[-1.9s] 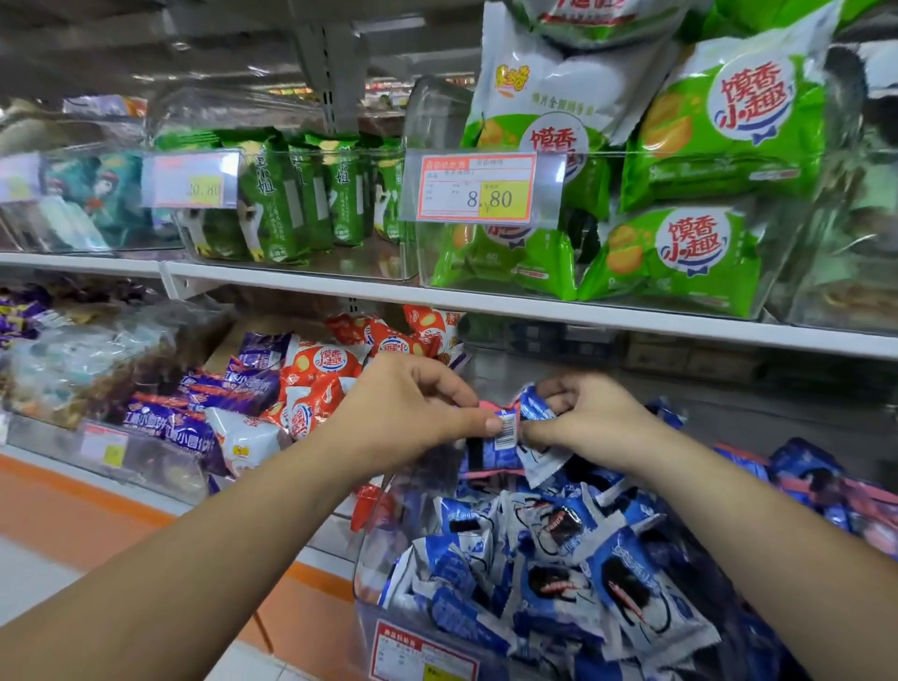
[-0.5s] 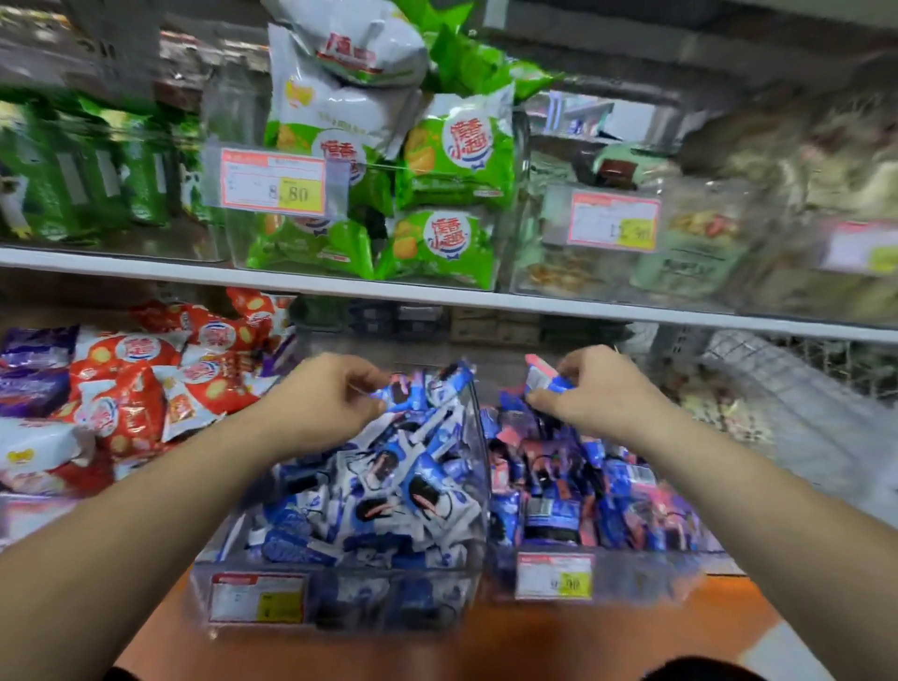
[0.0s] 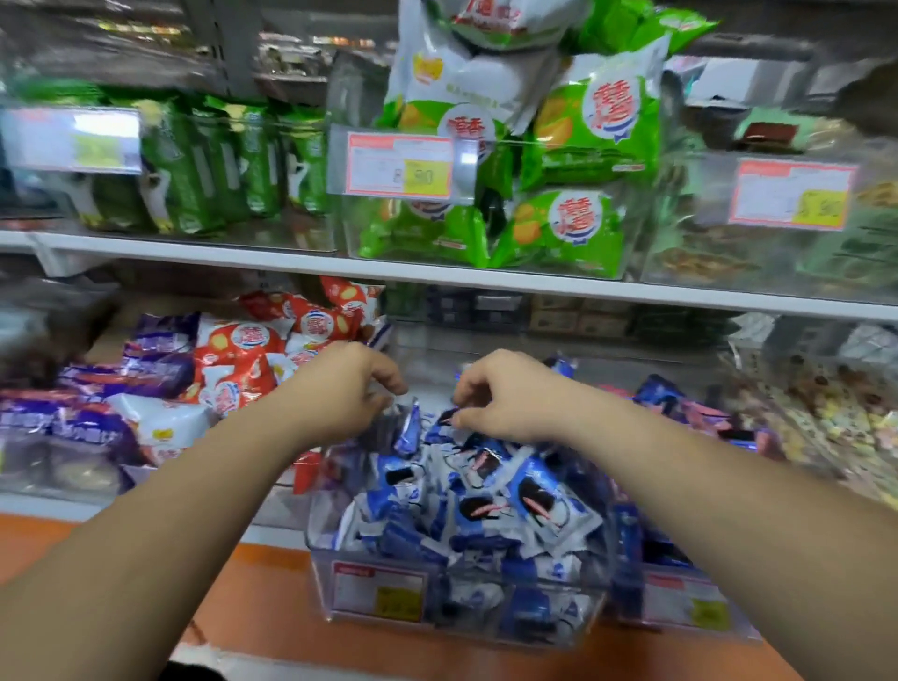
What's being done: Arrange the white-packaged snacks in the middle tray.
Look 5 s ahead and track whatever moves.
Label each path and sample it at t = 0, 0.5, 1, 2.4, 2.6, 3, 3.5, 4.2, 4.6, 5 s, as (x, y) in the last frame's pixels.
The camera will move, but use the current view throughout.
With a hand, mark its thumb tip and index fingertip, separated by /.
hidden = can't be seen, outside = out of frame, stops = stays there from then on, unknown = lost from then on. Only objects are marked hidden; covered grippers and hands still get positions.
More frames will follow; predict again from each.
white and blue cookie packet: hidden (406, 405) (435, 377) (435, 388) (428, 400) (427, 402) (417, 372) (393, 426) (394, 432) (398, 434)
left hand: (382, 395)/(401, 388) (363, 383)/(390, 382) (406, 422)/(421, 418) (414, 389)/(418, 366) (410, 405)/(409, 382) (423, 409)/(406, 386) (403, 381)/(393, 357) (377, 392)/(395, 379) (386, 409)/(405, 410) (390, 413)/(409, 416)
right hand: (450, 416)/(459, 410) (412, 417)/(421, 413) (437, 387)/(444, 372) (449, 397)/(433, 382) (460, 410)/(431, 393) (424, 377)/(420, 364) (418, 378)/(408, 345) (397, 451)/(410, 437) (398, 477)/(409, 462) (394, 457)/(412, 434)

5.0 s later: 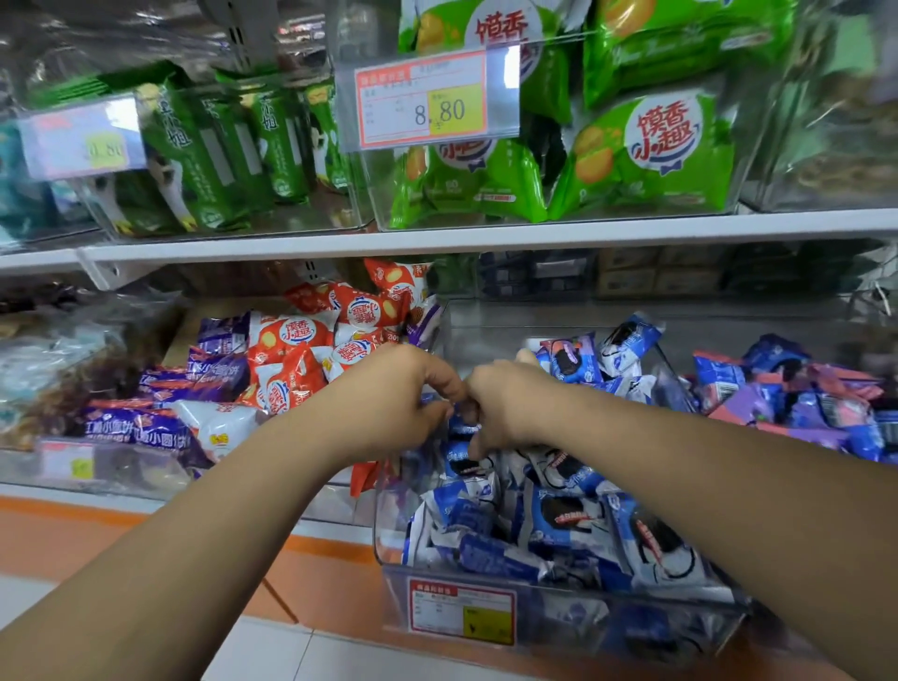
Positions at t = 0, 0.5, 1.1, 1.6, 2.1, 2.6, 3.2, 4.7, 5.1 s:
white and blue cookie packet: (498, 559) (498, 559) (498, 559) (505, 471) (486, 399) (488, 394) (472, 421) hidden hidden
white and blue cookie packet: hidden hidden hidden (462, 539) (462, 539) (462, 539) (462, 539) (484, 489) (469, 498)
left hand: (447, 404)/(468, 406) (452, 417)/(465, 421) (481, 515)/(479, 512) (483, 459)/(462, 475) (457, 367)/(470, 378) (470, 423)/(481, 337) (464, 435)/(471, 406) (431, 493)/(420, 494) (452, 450)/(463, 459)
right hand: (457, 450)/(474, 424) (474, 457)/(498, 459) (491, 434)/(496, 440) (487, 398)/(498, 435) (500, 414)/(482, 391) (524, 400)/(500, 343) (481, 438)/(478, 414) (485, 469)/(493, 446) (531, 409)/(546, 384)

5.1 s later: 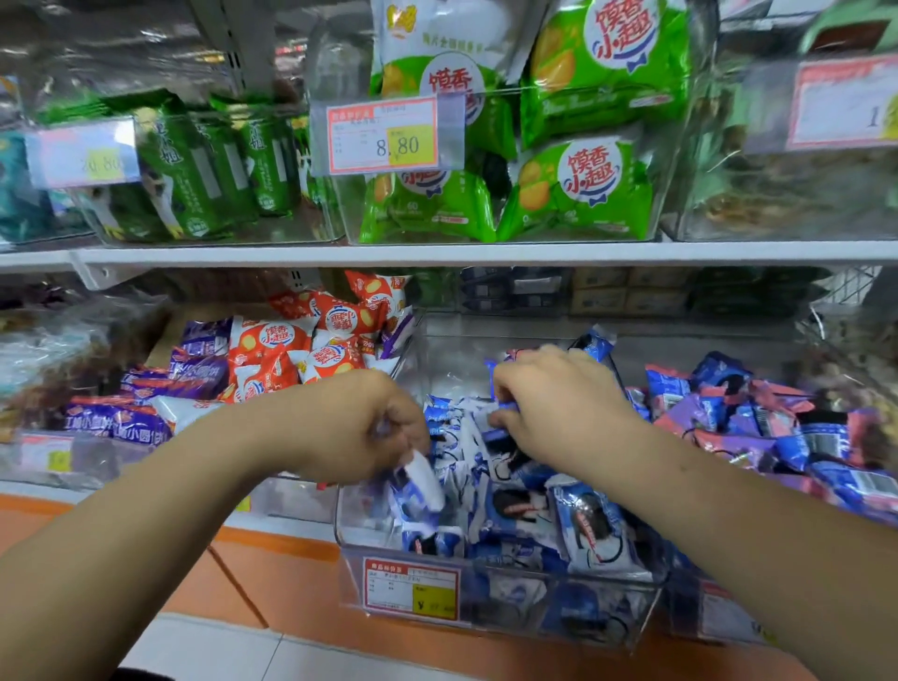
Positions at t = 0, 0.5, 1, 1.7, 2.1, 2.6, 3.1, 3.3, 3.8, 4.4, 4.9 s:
white and blue cookie packet: (417, 486) (437, 411) (434, 415) (482, 439) (488, 445) (468, 433) hidden hidden hidden hidden hidden
white and blue cookie packet: hidden (423, 495) (423, 495) hidden hidden (419, 517) (387, 462) (399, 466) (420, 492) (415, 488) hidden
left hand: (411, 447)/(421, 455) (412, 375)/(427, 383) (429, 436)/(441, 360) (461, 517)/(457, 536) (427, 528)/(447, 533) (416, 478)/(420, 488) (383, 442)/(395, 421) (394, 454)/(394, 429) (414, 497)/(395, 482) (409, 463)/(421, 448) (469, 425)/(479, 406)
right hand: (488, 412)/(503, 390) (450, 407)/(443, 387) (445, 408)/(446, 374) (479, 433)/(494, 433) (483, 437)/(498, 439) (478, 424)/(477, 414) (417, 496)/(448, 484) (427, 507)/(449, 483) (435, 517)/(434, 487) (439, 507)/(441, 489) (524, 433)/(521, 390)

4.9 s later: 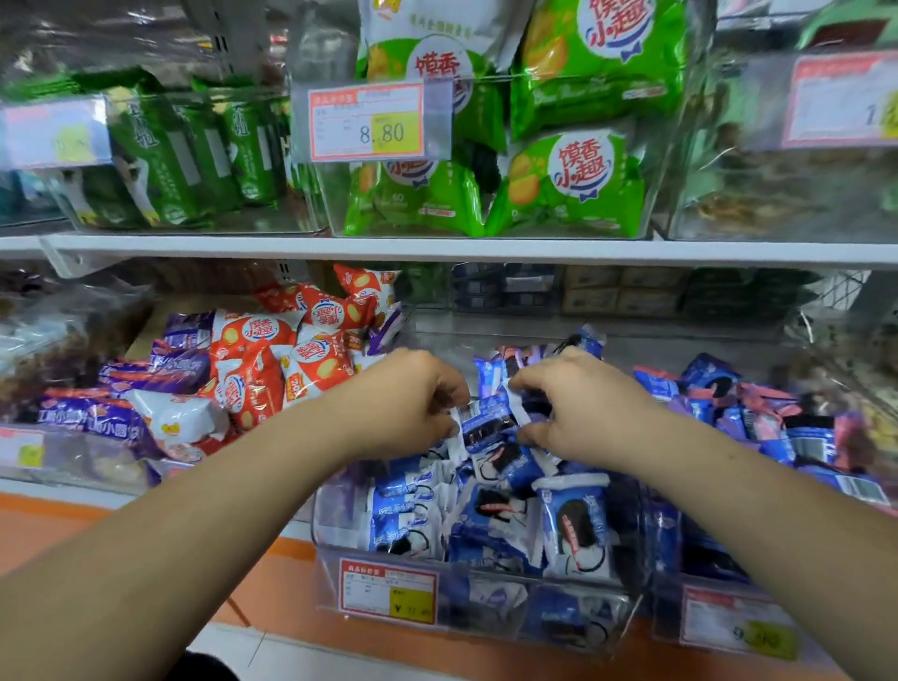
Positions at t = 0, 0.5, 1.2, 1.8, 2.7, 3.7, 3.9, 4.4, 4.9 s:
white and blue cookie packet: (485, 423) (469, 389) (420, 412) (427, 390) (394, 485) hidden hidden hidden hidden
white and blue cookie packet: (498, 513) (498, 513) (498, 513) (498, 513) hidden (478, 500) (483, 490) (486, 482) (383, 525)
left hand: (455, 424)/(466, 404) (470, 431)/(466, 380) (396, 395)/(412, 385) (398, 414)/(388, 400) (361, 432)/(401, 434) (410, 546)/(422, 534) (408, 531)/(419, 514) (414, 516)/(423, 493) (394, 488)/(401, 477)
right hand: (511, 433)/(509, 388) (479, 403)/(491, 369) (463, 441)/(455, 388) (443, 402)/(432, 392) (409, 520)/(411, 521) (482, 526)/(497, 501) (485, 505)/(490, 467) (476, 500)/(478, 453) (394, 546)/(408, 516)

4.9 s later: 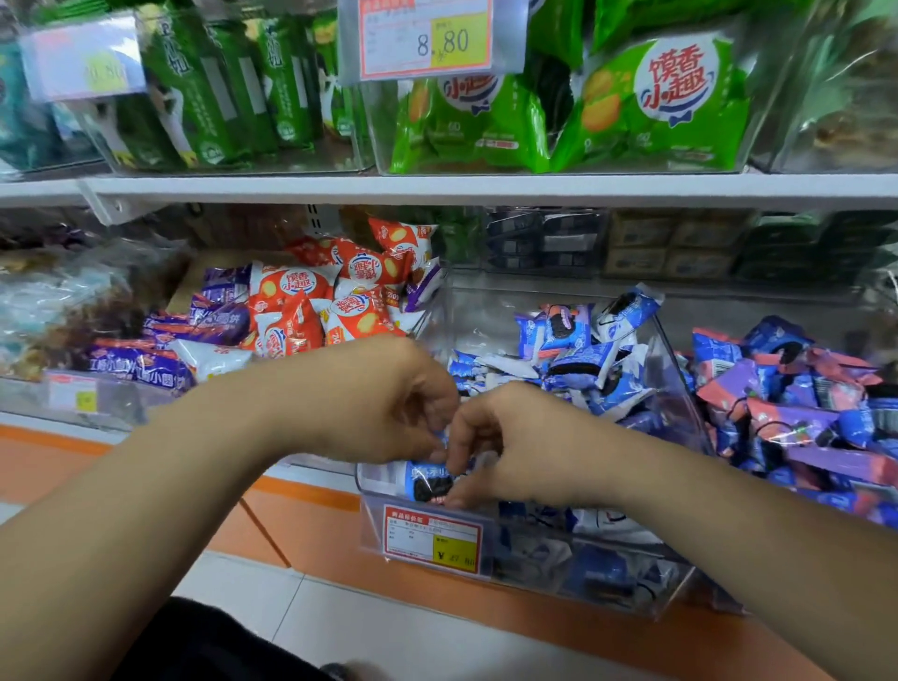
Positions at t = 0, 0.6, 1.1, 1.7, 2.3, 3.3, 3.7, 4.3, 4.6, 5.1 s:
white and blue cookie packet: (428, 482) (461, 493) (441, 491) stops
pink and blue cookie packet: (556, 330) (556, 330) (556, 330) (556, 330) (556, 330) (556, 330) (567, 327) (597, 312) (776, 311) hidden
left hand: (439, 445)/(447, 435) (442, 488)/(452, 481) (440, 498)/(455, 481) (425, 437)/(452, 467) (421, 420)/(460, 437) (490, 388)/(497, 388) (565, 323)/(545, 308) (577, 320)/(561, 306) (613, 376)/(601, 340) (559, 292)/(524, 330)
right hand: (441, 503)/(454, 474) (472, 478)/(462, 482) (474, 480)/(479, 476) (493, 468)/(454, 490) (528, 476)/(436, 510) (526, 355)/(555, 402) (602, 310)/(587, 279) (619, 281)/(616, 265) (766, 309)/(783, 291) (543, 349)/(566, 323)

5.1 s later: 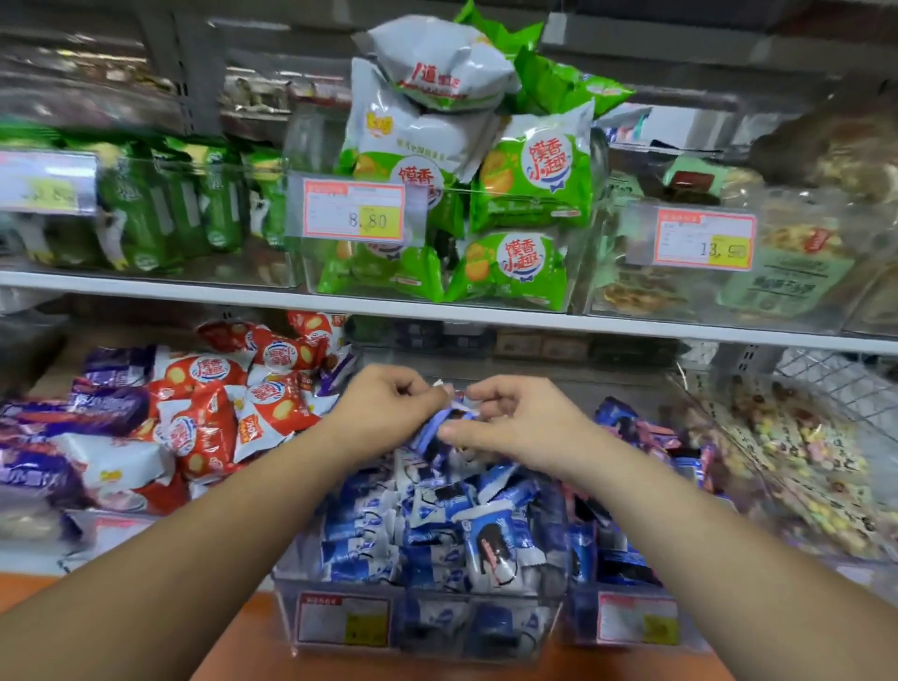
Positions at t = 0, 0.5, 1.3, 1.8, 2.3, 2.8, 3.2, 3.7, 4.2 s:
white and blue cookie packet: (443, 425) (471, 398) (467, 420) (466, 425) (455, 405) (452, 427) (390, 383) (365, 418) hidden
white and blue cookie packet: (441, 504) (452, 499) (408, 420) (403, 406) (430, 422) (435, 439) (381, 394) (363, 428) hidden
left hand: (453, 384)/(427, 415) (448, 524)/(454, 486) (411, 442)/(408, 391) (409, 439)/(405, 405) (421, 440)/(414, 416) (395, 428)/(405, 400) (337, 397)/(362, 384) (328, 404)/(355, 381) (413, 456)/(423, 433)
right hand: (441, 434)/(459, 410) (466, 404)/(474, 401) (477, 424)/(469, 415) (467, 437)/(466, 400) (461, 421)/(452, 394) (436, 460)/(442, 407) (373, 396)/(389, 357) (364, 439)/(377, 404) (449, 417)/(436, 415)

